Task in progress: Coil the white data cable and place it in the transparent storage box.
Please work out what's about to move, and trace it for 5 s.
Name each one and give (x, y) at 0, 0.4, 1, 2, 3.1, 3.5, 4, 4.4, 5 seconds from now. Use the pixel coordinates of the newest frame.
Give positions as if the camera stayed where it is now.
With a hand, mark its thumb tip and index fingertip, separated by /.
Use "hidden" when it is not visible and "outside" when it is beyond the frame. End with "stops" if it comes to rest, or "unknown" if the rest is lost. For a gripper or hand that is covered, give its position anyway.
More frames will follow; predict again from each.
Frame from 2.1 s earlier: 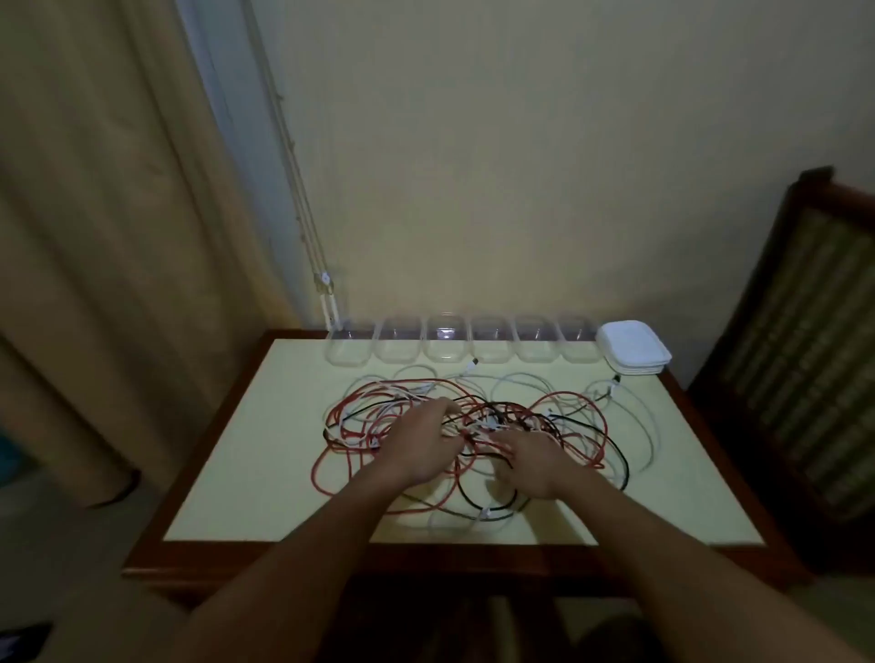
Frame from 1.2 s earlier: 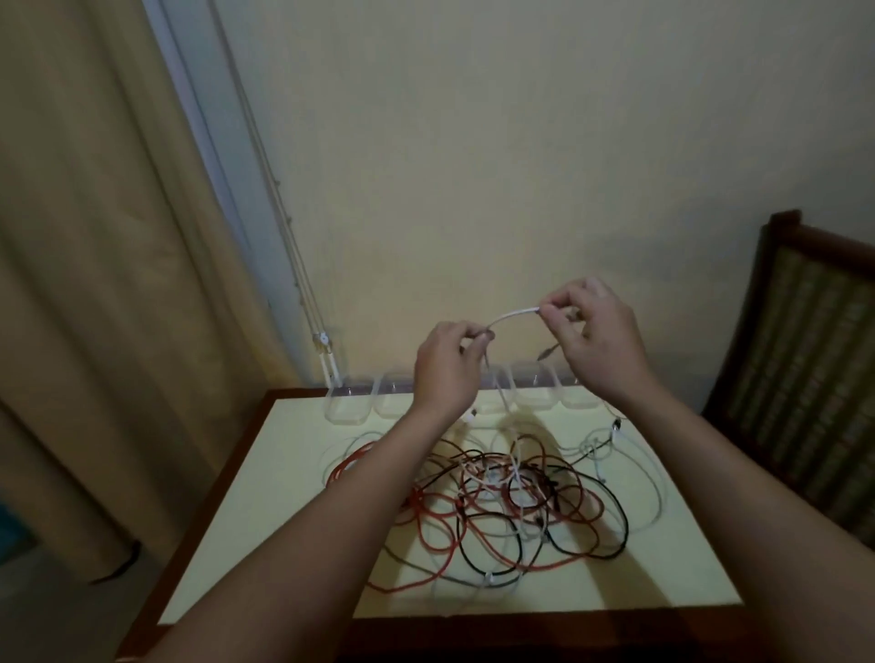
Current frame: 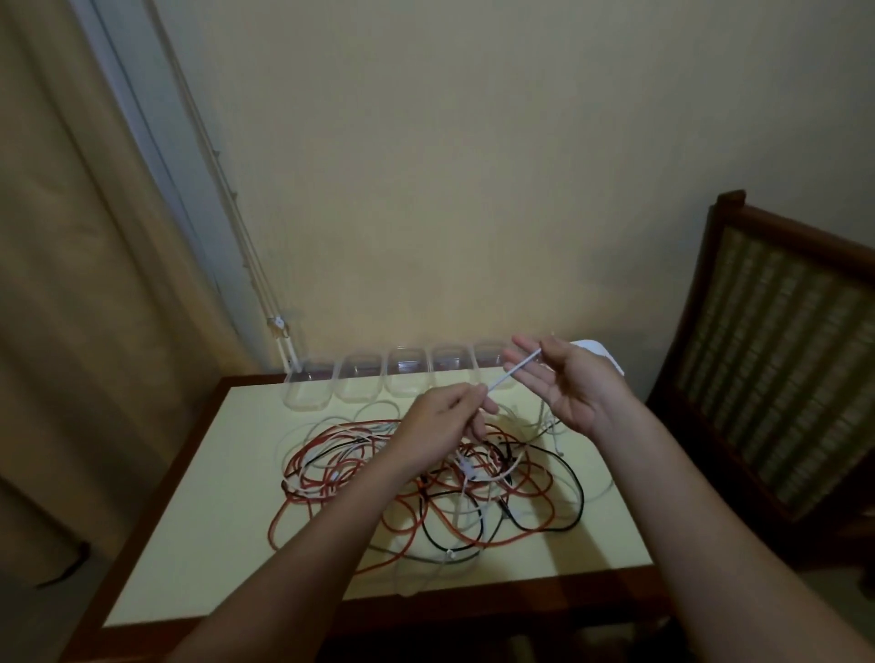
white data cable: (509, 372) (469, 373) (453, 362) (453, 397) (425, 379) (412, 290) (307, 365) (310, 383) (375, 396)
left hand: (481, 384)/(493, 409) (462, 355)/(478, 367) (360, 355)/(370, 337) (439, 364)/(456, 364) (377, 343)/(402, 343) (331, 314)/(356, 311) (223, 337)/(245, 328) (246, 367)/(263, 353) (325, 374)/(345, 360)
right hand: (539, 341)/(524, 342) (479, 364)/(475, 381) (538, 444)/(538, 455) (469, 367)/(469, 407) (481, 445)/(465, 472) (498, 268)/(489, 270) (511, 434)/(527, 444) (515, 400)/(512, 424) (530, 403)/(526, 380)

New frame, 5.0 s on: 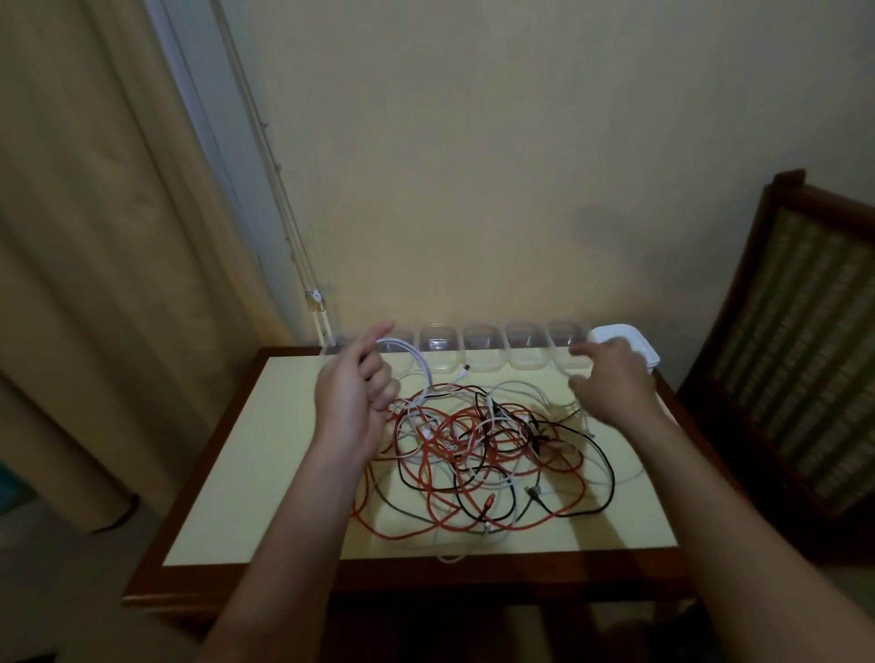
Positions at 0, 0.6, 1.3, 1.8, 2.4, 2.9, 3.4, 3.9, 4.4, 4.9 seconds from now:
white data cable: (421, 364) (471, 402) (416, 359) (413, 397) (488, 407) (495, 396) (474, 387) (421, 365) (412, 370) (380, 368)
left hand: (374, 340)/(393, 328) (445, 373)/(473, 371) (342, 349)/(377, 324) (403, 337)/(414, 320) (467, 345)/(501, 355) (469, 354)/(491, 368) (434, 332)/(467, 336) (377, 325)/(403, 321) (365, 323)/(390, 323) (350, 336)/(353, 327)
right hand: (570, 380)/(566, 357) (492, 380)/(477, 412) (567, 398)/(574, 403) (529, 390)/(532, 412) (504, 341)/(488, 353) (505, 338)/(499, 358) (507, 352)/(520, 387) (528, 399)/(537, 410) (521, 397)/(518, 404) (546, 404)/(551, 409)

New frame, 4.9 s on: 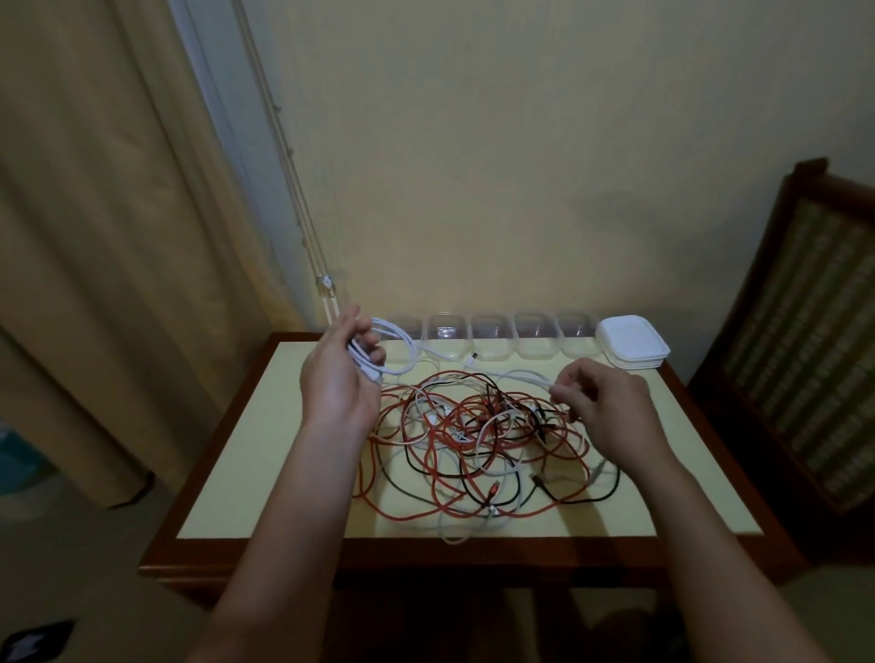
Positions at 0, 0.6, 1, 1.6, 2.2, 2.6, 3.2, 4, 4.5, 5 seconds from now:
white data cable: (388, 350) (505, 413) (496, 401) (477, 393) (500, 409) (486, 411) (461, 383) (489, 385) (489, 377) (473, 382)
left hand: (359, 317)/(363, 309) (484, 362)/(514, 359) (471, 342)/(508, 345) (443, 335)/(473, 337) (476, 361)/(500, 355) (474, 362)/(492, 349) (437, 341)/(456, 333) (457, 344)/(476, 337) (457, 337)/(474, 335) (444, 339)/(460, 338)
right hand: (553, 389)/(557, 394) (516, 351)/(519, 363) (502, 353)/(509, 385) (518, 394)/(504, 385) (537, 379)/(533, 381) (508, 380)/(482, 401) (543, 380)/(532, 379) (518, 397)/(508, 386) (513, 382)/(504, 367) (489, 376)/(465, 380)

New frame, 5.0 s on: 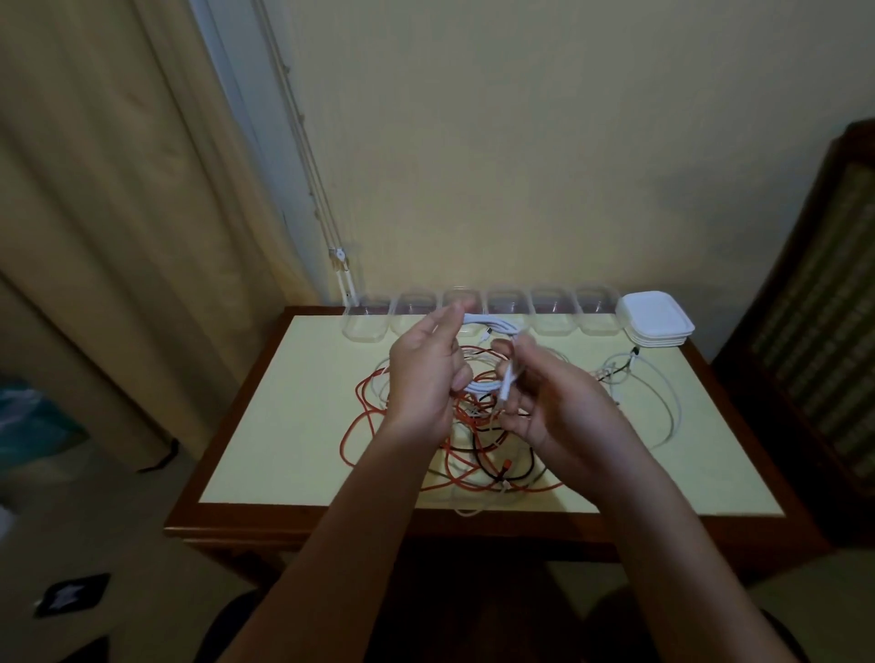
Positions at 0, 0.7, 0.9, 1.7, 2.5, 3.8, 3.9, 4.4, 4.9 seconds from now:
white data cable: (489, 354) (470, 349) (459, 338) (511, 345) (513, 346) (490, 364) (475, 369) (417, 335) (373, 301)
left hand: (460, 310)/(477, 309) (445, 304)/(461, 301) (428, 289)/(439, 282) (484, 284)/(510, 291) (494, 328)/(493, 326) (451, 348)/(472, 359) (434, 362)/(454, 379) (326, 412)/(321, 402) (341, 389)/(324, 370)
right hand: (507, 348)/(481, 352) (508, 374)/(510, 381) (504, 376)/(508, 394) (541, 327)/(526, 332) (544, 346)/(529, 346) (523, 357)/(516, 353) (508, 363)/(500, 357) (437, 335)/(432, 329) (385, 300)/(388, 296)

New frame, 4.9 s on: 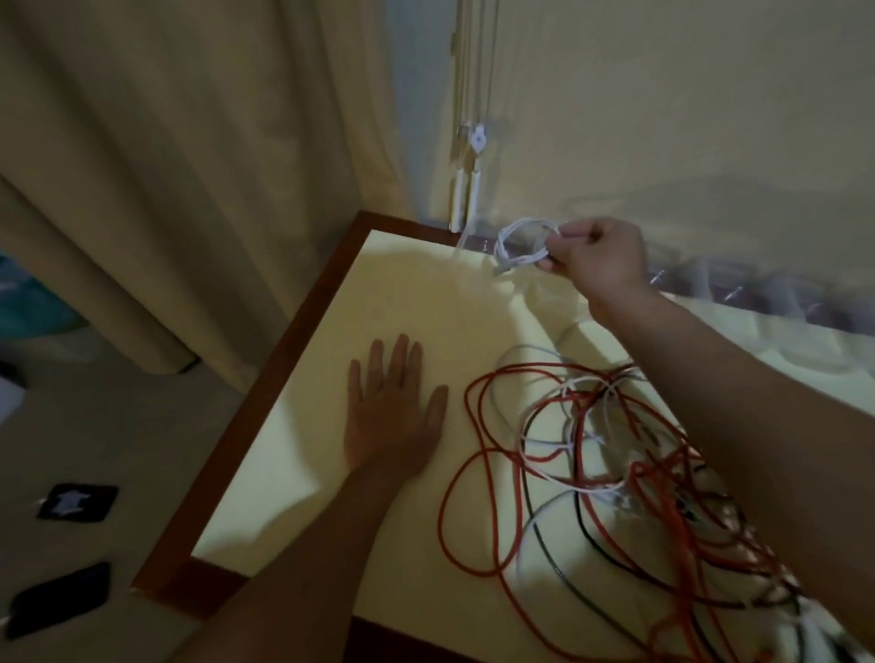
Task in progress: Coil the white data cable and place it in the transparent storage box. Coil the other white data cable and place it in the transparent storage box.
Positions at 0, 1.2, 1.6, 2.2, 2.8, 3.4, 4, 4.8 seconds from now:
white data cable: (525, 243) (505, 272) stops
white data cable: hidden (603, 425) (624, 426) outside outside hidden outside hidden
tangle of red, black and white cables: (636, 492) (636, 492) (636, 492) (758, 557) (740, 572) (813, 625) stops
left hand: (441, 387)/(414, 342) (457, 369)/(430, 343) (614, 420)/(585, 385) outside unknown
right hand: (547, 246)/(559, 241) (672, 392)/(673, 396) (733, 555)/(714, 526) outside outside unknown

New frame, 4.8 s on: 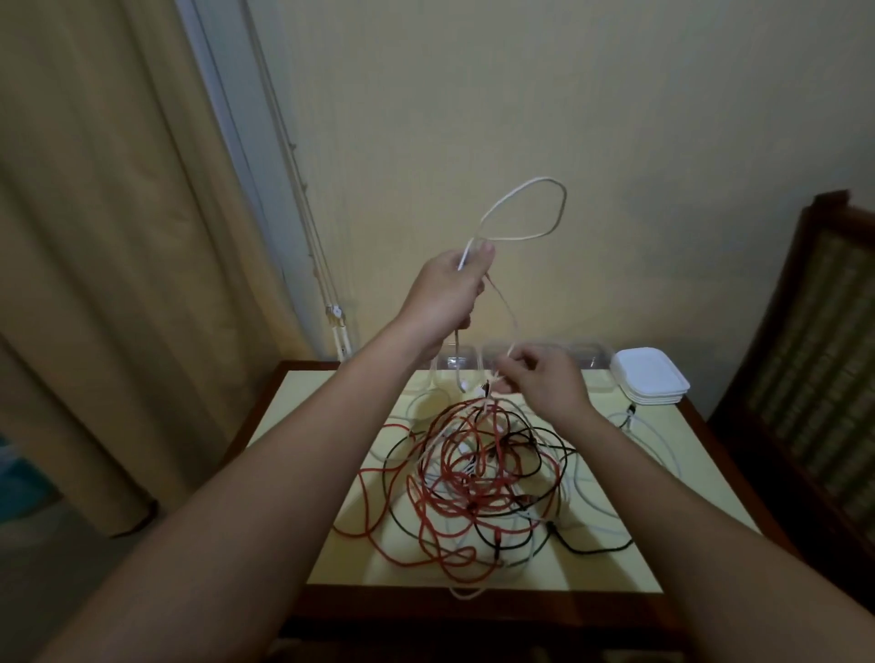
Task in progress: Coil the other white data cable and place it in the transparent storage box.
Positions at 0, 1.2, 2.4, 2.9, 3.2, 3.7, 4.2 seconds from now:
white data cable: (513, 232) (584, 343) (543, 310) (470, 405) (519, 403) (531, 388) (474, 344)
left hand: (483, 246)/(490, 268) (475, 317)/(490, 315) (449, 290)/(463, 295) (426, 315)/(428, 304) (497, 350)/(518, 342) (507, 311)/(546, 315) (432, 297)/(466, 293)
right hand: (501, 362)/(503, 379) (569, 409)/(565, 425) (602, 320)/(592, 335) (535, 396)/(541, 418) (514, 349)/(521, 382) (542, 325)/(541, 377) (545, 342)/(550, 364)

